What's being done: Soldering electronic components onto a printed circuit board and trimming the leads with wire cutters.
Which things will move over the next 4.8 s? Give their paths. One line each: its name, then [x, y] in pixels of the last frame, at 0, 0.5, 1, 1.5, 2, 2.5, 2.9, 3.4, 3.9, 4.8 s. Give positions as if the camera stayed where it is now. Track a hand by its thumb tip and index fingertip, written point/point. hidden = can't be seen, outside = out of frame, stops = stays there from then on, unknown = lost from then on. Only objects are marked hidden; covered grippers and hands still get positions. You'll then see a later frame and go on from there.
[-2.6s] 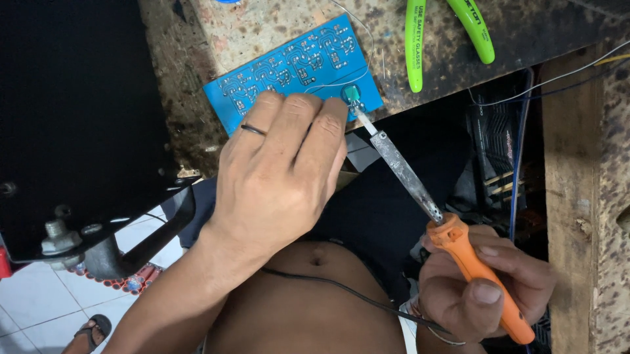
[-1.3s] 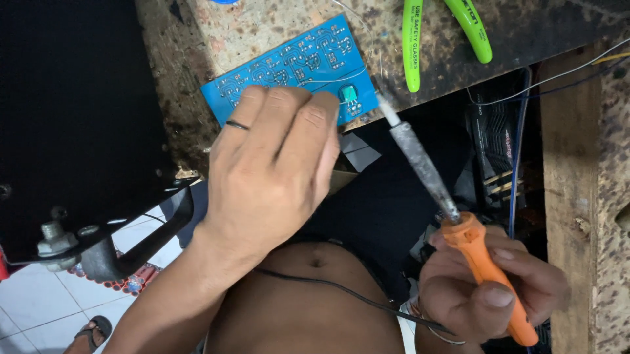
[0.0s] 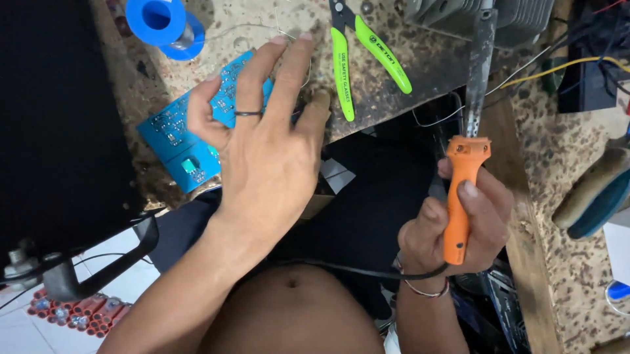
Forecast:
orange-handled soldering iron: [469, 152] [455, 158] [457, 161] [456, 195] [383, 243] [386, 240] [378, 236] [369, 234] stops
thin solder wire: [303, 81] [307, 79] [310, 73] [301, 88] [301, 88] [282, 70] [290, 72] stops
left hand: [308, 103]/[316, 109] [314, 121]/[310, 114] [315, 113]/[317, 113] [286, 120]/[305, 125] [238, 139]/[246, 140] [253, 101]/[256, 101] [259, 118]/[254, 104] [257, 115]/[250, 107] [256, 117]/[252, 108] [257, 121]/[260, 112]
right hand: [439, 204]/[466, 189] [429, 210]/[457, 195] [432, 213]/[460, 198] [451, 256]/[474, 235] [411, 278]/[422, 260] [411, 278]/[425, 258] [405, 272]/[415, 255] [396, 274]/[407, 255] [389, 266]/[401, 247] [393, 268]/[404, 250]

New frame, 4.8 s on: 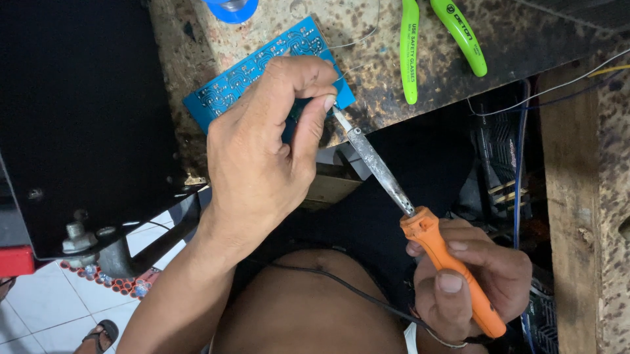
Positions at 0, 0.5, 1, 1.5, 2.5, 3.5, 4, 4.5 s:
right hand: [449, 268]/[460, 250] [449, 267]/[462, 248] [450, 268]/[464, 248] [459, 270]/[470, 247] [462, 269]/[475, 248] [454, 267]/[465, 246] [461, 271]/[470, 246] [450, 281]/[461, 257]

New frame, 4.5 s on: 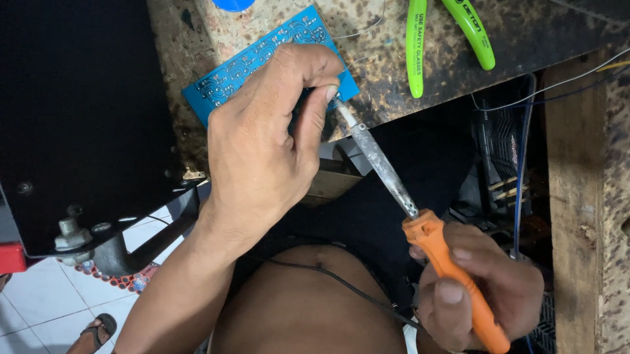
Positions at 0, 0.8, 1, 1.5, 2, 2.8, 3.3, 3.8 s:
orange-handled soldering iron: [423, 229] [413, 233] [422, 238] [425, 235] [431, 233] [425, 227] [435, 228] [441, 227]
right hand: [455, 279]/[467, 255] [429, 274]/[446, 261] [435, 282]/[460, 270] [449, 281]/[466, 265] [458, 282]/[475, 265] [454, 271]/[470, 250] [464, 275]/[483, 251] [468, 276]/[487, 253]

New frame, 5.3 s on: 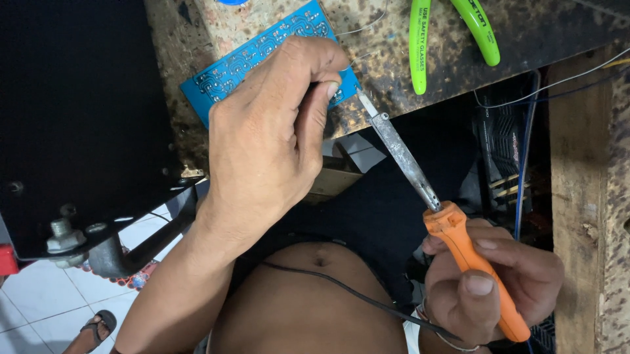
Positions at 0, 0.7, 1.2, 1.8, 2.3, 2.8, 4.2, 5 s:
orange-handled soldering iron: [445, 220] [462, 224] [466, 224] [464, 220] [471, 223] [487, 227] [466, 244] [428, 249]
blue printed circuit board: [270, 75] [271, 75] [278, 89] [282, 90] [281, 94] [272, 96] [272, 96] [260, 93]
thin solder wire: [358, 30] [362, 34] [367, 50] [368, 54] [368, 56] [370, 50] [224, 87] [238, 93]
left hand: [316, 83]/[337, 79] [320, 77]/[345, 69] [314, 105]/[347, 72] [351, 94]/[350, 81] [328, 81]/[349, 69] [373, 53]/[353, 22] [301, 169]/[343, 158] [304, 162]/[293, 162]
right hand: [475, 267]/[491, 245] [497, 274]/[506, 251] [500, 277]/[509, 252] [497, 270]/[507, 246] [507, 273]/[511, 247] [523, 279]/[522, 252] [502, 298]/[504, 267] [462, 293]/[471, 273]

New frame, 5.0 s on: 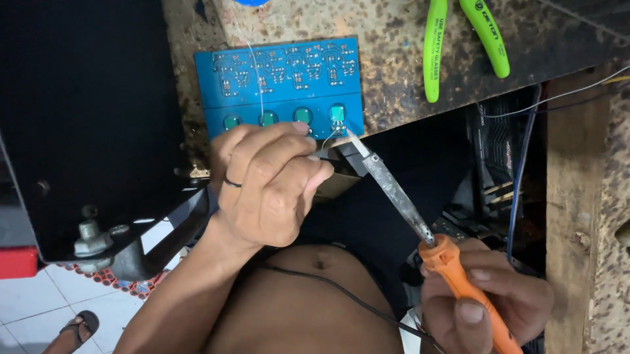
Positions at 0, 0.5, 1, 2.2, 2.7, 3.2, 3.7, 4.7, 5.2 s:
left hand: [324, 165]/[312, 164] [319, 145]/[313, 157] [318, 138]/[315, 158] [322, 147]/[319, 150] [325, 146]/[319, 150] [327, 142]/[320, 148] [325, 145]/[320, 148] [340, 144]/[324, 147] [336, 147]/[324, 147]
right hand: [474, 298]/[481, 278] [463, 291]/[474, 275] [463, 287]/[474, 271] [465, 288]/[473, 269] stops

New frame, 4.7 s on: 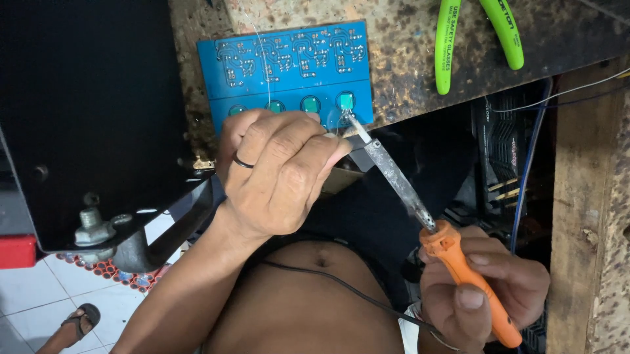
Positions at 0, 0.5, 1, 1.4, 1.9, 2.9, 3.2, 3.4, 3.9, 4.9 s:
orange-handled soldering iron: [440, 240] [442, 241] [443, 242] [443, 242] [442, 243] [443, 247] [443, 247] [440, 246] [439, 247] outside
blue printed circuit board: [285, 83] [285, 83] [285, 83] [284, 84] [284, 84] [286, 84] [286, 84] [286, 85] [288, 85] [317, 84]
thin solder wire: [268, 81] [268, 81] [268, 81] [268, 82] [265, 79] [259, 63] [259, 61] [260, 57] [260, 53] [294, 8]
left hand: [349, 136]/[332, 139] [344, 139]/[332, 140] [345, 138]/[331, 141] [345, 138]/[331, 140] [317, 127]/[352, 101] [303, 113]/[353, 89] [291, 113]/[344, 90] [315, 108]/[350, 95] [282, 115]/[347, 100] [328, 71]/[306, 10]
right hand: [471, 283]/[482, 262] [472, 282]/[483, 262] [473, 284]/[484, 263] [475, 285]/[484, 264] [474, 284]/[483, 262] [475, 289]/[484, 270] [476, 290]/[484, 270] [473, 290]/[483, 269] [473, 291]/[481, 269] [591, 96]/outside

